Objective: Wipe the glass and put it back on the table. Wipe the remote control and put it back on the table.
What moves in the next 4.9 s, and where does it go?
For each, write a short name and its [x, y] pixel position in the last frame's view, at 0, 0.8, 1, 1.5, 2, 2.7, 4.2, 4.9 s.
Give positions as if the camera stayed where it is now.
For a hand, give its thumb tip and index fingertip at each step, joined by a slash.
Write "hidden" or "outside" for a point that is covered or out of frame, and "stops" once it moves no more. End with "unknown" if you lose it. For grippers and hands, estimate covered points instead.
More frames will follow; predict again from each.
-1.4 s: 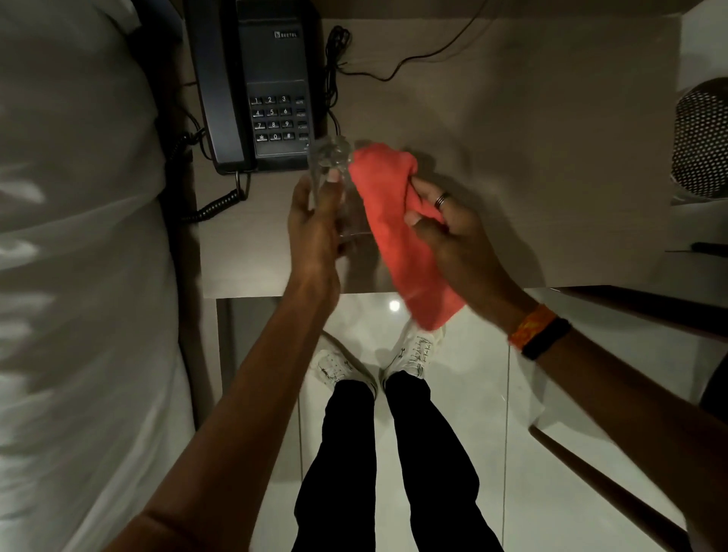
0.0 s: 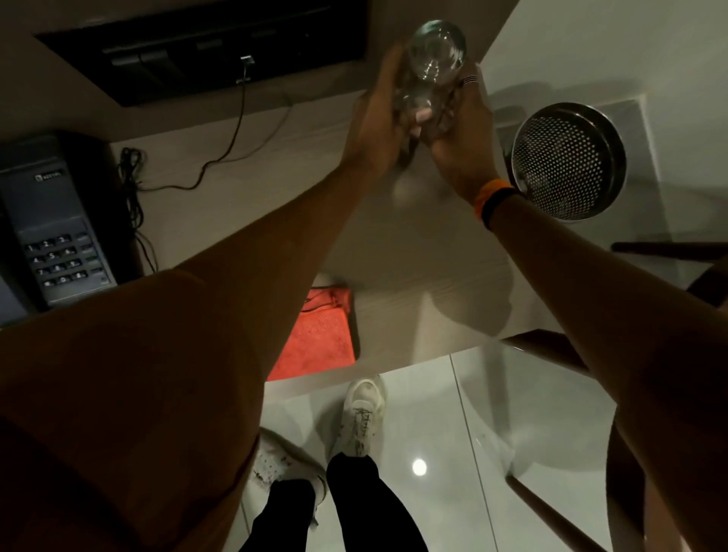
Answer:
red rag: [315, 333] [315, 333] [315, 333] [315, 333] [315, 333] [263, 331] [197, 398] [152, 260]
black remote control: hidden hidden hidden outside hidden outside [136, 348] [149, 382]
left hand: [418, 121]/[392, 67] outside outside outside outside [17, 450]/[19, 393] [167, 347]/[172, 321] [145, 334]/[165, 302]
right hand: [420, 122]/[446, 83] outside outside outside outside [174, 384]/[149, 363] [138, 412]/[91, 363] [136, 297]/[136, 240]

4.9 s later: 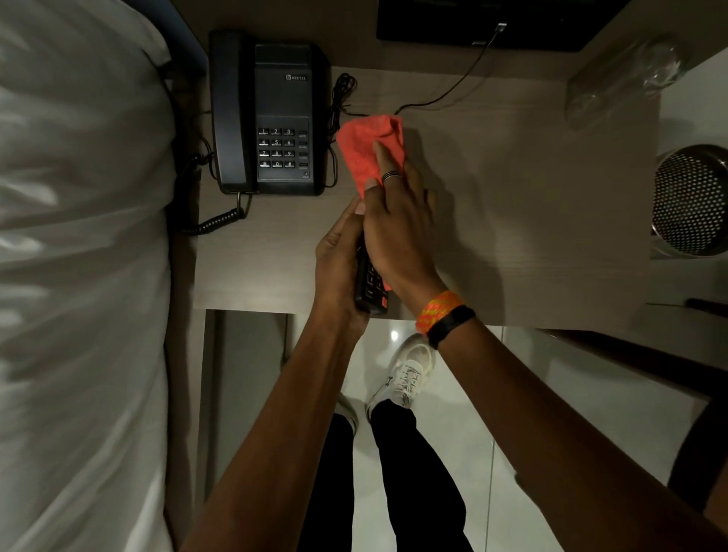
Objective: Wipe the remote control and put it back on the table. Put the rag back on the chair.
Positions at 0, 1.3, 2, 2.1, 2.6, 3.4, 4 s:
red rag: [373, 165] [426, 273] [426, 273] [426, 273] [426, 273] [392, 281] [613, 367]
black remote control: [369, 253] [412, 201] [524, 157] [530, 153] [519, 169] [508, 173] [508, 173]
left hand: [366, 218]/[380, 200] [405, 197]/[408, 181] [517, 159]/[516, 142] [527, 152]/[525, 141] [505, 165]/[503, 160] [379, 285]/[382, 258] [563, 353]/[597, 347]
right hand: [374, 186]/[381, 143] [452, 216]/[439, 206] [542, 153]/[532, 148] [543, 149]/[539, 145] [523, 170]/[531, 147] [413, 295]/[395, 271] [626, 401]/[628, 365]

